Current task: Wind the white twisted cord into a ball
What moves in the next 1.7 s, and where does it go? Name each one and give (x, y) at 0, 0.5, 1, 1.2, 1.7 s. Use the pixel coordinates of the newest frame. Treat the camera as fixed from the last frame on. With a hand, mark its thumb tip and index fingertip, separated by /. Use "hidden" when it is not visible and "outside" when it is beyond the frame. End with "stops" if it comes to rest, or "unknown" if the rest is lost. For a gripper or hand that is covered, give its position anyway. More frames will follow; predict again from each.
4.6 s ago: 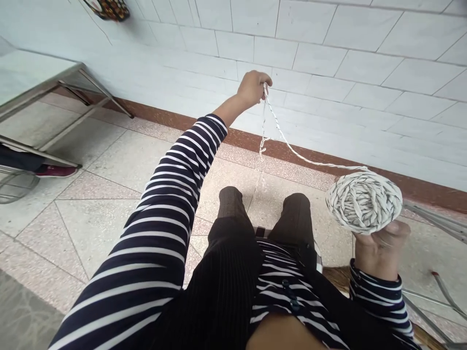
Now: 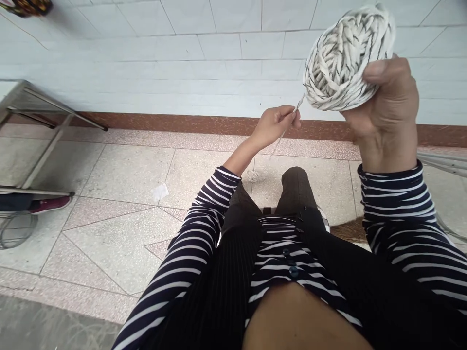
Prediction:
ball of white twisted cord: (349, 60) (379, 8) outside (341, 38) (277, 146)
left hand: (296, 113)/(297, 123) (277, 110)/(279, 119) (269, 96)/(273, 107) (278, 123)/(279, 133) (271, 131)/(268, 140)
right hand: (354, 75)/(366, 1) (380, 20)/outside unknown

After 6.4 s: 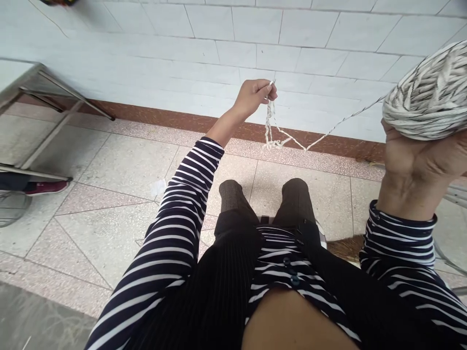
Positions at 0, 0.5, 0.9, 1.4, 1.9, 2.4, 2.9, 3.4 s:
ball of white twisted cord: (429, 95) (424, 103) (419, 111) (328, 141) (303, 153) (289, 161) (285, 180) (294, 182)

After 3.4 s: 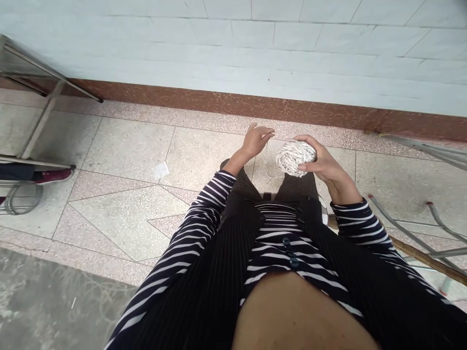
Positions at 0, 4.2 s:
ball of white twisted cord: (296, 157) (306, 113)
left hand: (273, 133)/(274, 136) (278, 159)/(278, 165)
right hand: (294, 169)/(293, 142) (298, 123)/(311, 102)

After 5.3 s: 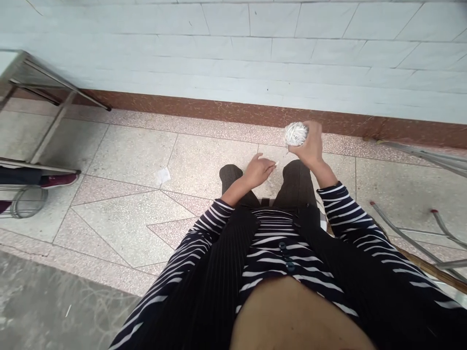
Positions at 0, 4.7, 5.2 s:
ball of white twisted cord: (296, 135) (398, 127) (291, 151)
left hand: (273, 166)/(274, 170) (236, 93)/(238, 98) (290, 143)/(293, 138)

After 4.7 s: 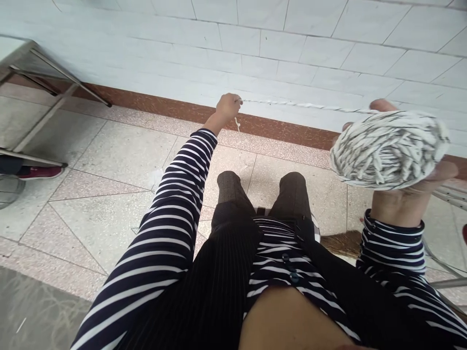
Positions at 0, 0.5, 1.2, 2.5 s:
ball of white twisted cord: (388, 150) (292, 163) (295, 160) (310, 149)
left hand: (242, 105)/(244, 110) (291, 155)/(294, 151) (277, 143)/(278, 149) (272, 169)/(272, 178)

